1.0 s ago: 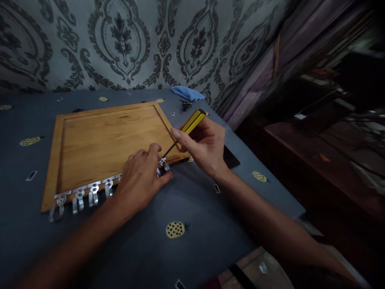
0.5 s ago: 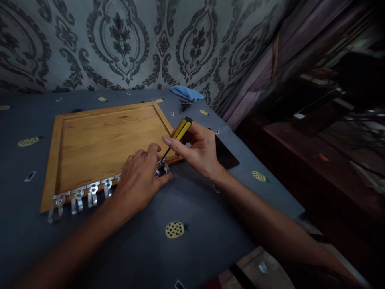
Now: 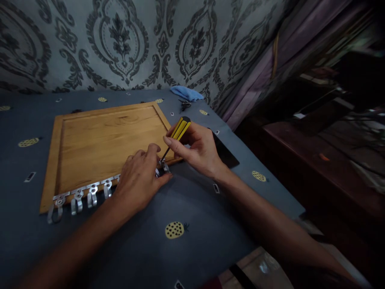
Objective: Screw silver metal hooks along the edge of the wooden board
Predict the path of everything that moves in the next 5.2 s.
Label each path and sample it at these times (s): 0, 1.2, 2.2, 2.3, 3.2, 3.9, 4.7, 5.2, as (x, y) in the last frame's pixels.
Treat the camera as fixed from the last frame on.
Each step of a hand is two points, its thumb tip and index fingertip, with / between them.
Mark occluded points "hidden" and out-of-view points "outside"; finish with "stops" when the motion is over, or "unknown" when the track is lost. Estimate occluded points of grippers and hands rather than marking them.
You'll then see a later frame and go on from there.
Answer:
right hand: (159, 140)/(168, 139) (159, 139)/(180, 142) (162, 141)/(162, 131) (162, 140)/(158, 133) (165, 132)/(181, 135) (159, 140)/(178, 142) (157, 156)/(168, 154) (158, 147)/(173, 146)

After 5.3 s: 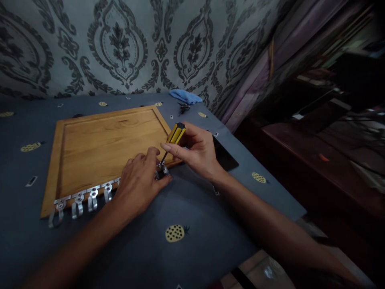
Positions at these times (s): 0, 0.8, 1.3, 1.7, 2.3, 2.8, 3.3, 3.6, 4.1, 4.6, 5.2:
yellow and black screwdriver: (174, 139) (178, 135) (176, 140) (175, 140) (176, 139) (177, 138) (175, 135) (176, 137) (176, 136) (185, 133) (178, 137)
left hand: (166, 175)/(160, 157) (166, 175)/(161, 157) (166, 175)/(161, 157) (166, 175)/(160, 158) (162, 189)/(163, 172) (161, 186)/(165, 170) (161, 181)/(165, 171) stops
right hand: (158, 148)/(174, 147) (162, 139)/(176, 142) (157, 146)/(177, 148) (156, 146)/(179, 149) (158, 145)/(178, 148) (158, 143)/(179, 147) (164, 136)/(165, 133) (163, 139)/(176, 139) (167, 138)/(168, 137) (171, 126)/(187, 132) (164, 137)/(177, 138)

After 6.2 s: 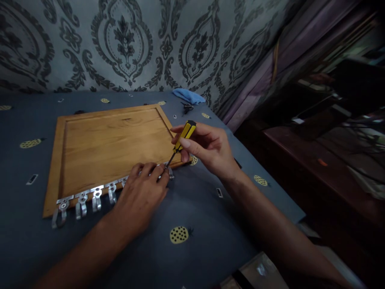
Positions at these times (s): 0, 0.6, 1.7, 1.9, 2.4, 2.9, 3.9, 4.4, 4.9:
right hand: (177, 143)/(174, 138) (177, 144)/(178, 140) (173, 146)/(181, 139) (177, 147)/(178, 141) (180, 143)/(177, 138) (170, 149)/(189, 147) (172, 140)/(194, 147) (169, 147)/(179, 142) (172, 144)/(181, 145)

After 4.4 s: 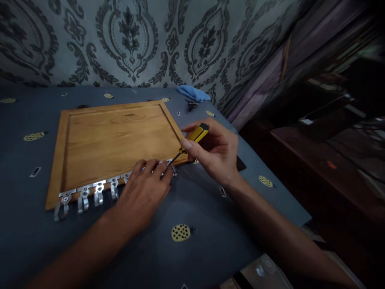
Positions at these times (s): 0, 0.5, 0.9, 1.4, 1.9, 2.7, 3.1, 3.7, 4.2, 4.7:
right hand: (175, 143)/(184, 139) (178, 140)/(186, 142) (180, 144)/(180, 136) (173, 144)/(192, 147) (182, 133)/(196, 143) (178, 142)/(182, 138) (178, 144)/(177, 141) (176, 132)/(192, 141) (188, 132)/(188, 130) (183, 133)/(189, 138)

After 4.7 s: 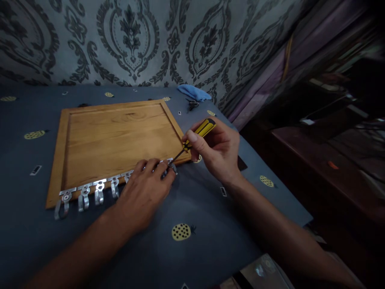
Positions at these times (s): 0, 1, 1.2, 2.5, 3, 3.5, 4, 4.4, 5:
left hand: (165, 182)/(172, 172) (164, 182)/(172, 171) (165, 183)/(173, 171) (165, 181)/(171, 173) (165, 181)/(171, 173) (165, 181)/(172, 172) (165, 181)/(171, 173) (166, 181)/(172, 173) (203, 128)/(202, 118)
right hand: (184, 132)/(190, 136) (173, 145)/(184, 146) (169, 144)/(188, 149) (175, 143)/(185, 148) (185, 136)/(194, 142) (180, 136)/(191, 146) (176, 140)/(186, 142) (174, 141)/(186, 145) (178, 140)/(191, 150)

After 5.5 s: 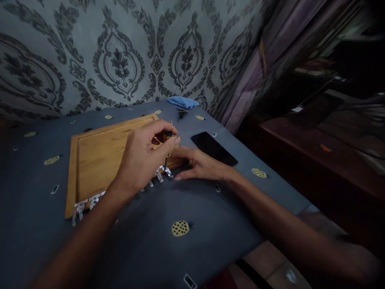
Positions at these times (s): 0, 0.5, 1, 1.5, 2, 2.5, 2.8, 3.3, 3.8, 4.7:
yellow and black screwdriver: (168, 144) (166, 141) (167, 139) (160, 134) (162, 136) (163, 139) (165, 139) (166, 141) (164, 141) hidden
left hand: (177, 139)/(179, 140) (175, 137)/(179, 139) (179, 128)/(184, 136) (177, 115)/(174, 131) (185, 112)/(183, 128) (172, 130)/(176, 122) (171, 133)/(175, 121) (178, 136)/(177, 123) (179, 129)/(176, 126) (193, 115)/(184, 133)
right hand: (172, 179)/(163, 160) (168, 183)/(161, 167) (168, 183)/(160, 164) (166, 183)/(160, 165) (166, 182)/(162, 165) stops

